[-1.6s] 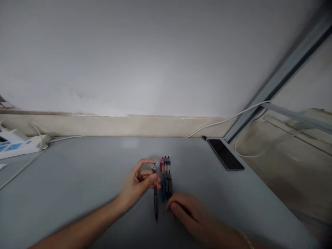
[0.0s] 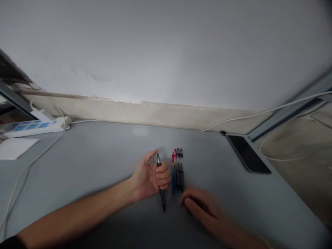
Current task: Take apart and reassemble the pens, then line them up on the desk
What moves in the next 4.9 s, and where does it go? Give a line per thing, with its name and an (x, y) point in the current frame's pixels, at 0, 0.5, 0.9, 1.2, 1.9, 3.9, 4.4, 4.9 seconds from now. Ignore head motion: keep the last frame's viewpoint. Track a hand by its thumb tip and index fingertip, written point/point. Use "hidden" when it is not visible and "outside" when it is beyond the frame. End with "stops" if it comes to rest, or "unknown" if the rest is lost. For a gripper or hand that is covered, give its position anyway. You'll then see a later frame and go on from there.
black retractable pen: (161, 183) (161, 181) (161, 181) (161, 179) (170, 169) stops
blue and red pen: (174, 171) (174, 171) (174, 171) (174, 171) (174, 170) (176, 208) stops
left hand: (162, 153)/(155, 171) (162, 150)/(155, 167) (161, 148)/(156, 166) (164, 154)/(159, 165) (167, 158)/(165, 149) (163, 207)/(157, 209) (161, 205)/(157, 207) (160, 206)/(156, 209)
right hand: (182, 196)/(182, 209) (182, 197)/(183, 211) (183, 197)/(182, 210) (183, 198)/(182, 209) (177, 201)/(170, 196) unknown

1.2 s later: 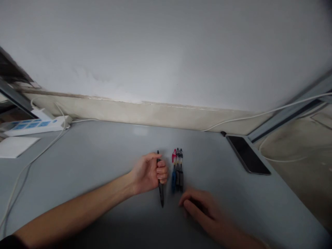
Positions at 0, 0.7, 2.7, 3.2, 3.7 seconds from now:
black retractable pen: (160, 178) (170, 169) stops
blue and red pen: (174, 171) (173, 170) (175, 208) stops
left hand: (164, 154)/(159, 165) (167, 158)/(165, 149) (162, 207)/(156, 209) (161, 204)/(156, 207) (159, 206)/(155, 209)
right hand: (182, 198)/(181, 209) (176, 201)/(169, 196) unknown

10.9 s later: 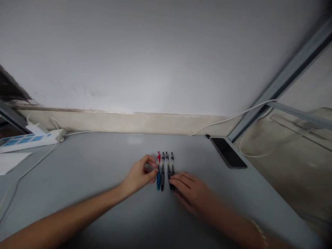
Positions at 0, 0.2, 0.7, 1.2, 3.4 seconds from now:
black retractable pen: (169, 169) (169, 168) (178, 180) (182, 195) (167, 196)
left hand: (159, 170)/(155, 165) (158, 184)/(155, 180) (155, 190)/(153, 187) (159, 219)/(161, 190) (151, 200)/(148, 203)
right hand: (175, 188)/(168, 184) (169, 185)/(165, 183) (192, 194)/(181, 192) (207, 186)/(204, 191) unknown

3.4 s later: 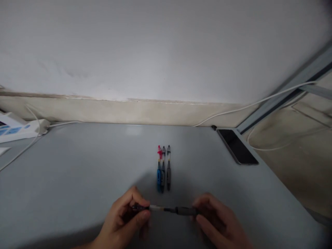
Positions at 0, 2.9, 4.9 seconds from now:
black retractable pen: (168, 210) (167, 211) (150, 211)
left hand: (148, 209)/(144, 210) (147, 209)/(142, 210) (149, 186)/(146, 174)

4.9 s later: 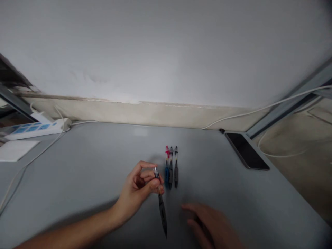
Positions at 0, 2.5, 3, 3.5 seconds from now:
black retractable pen: (161, 201) (158, 193) (163, 168) (163, 171)
left hand: (159, 179)/(157, 169) (156, 168)/(149, 161) (170, 152)/(164, 144) (161, 180)/(158, 167)

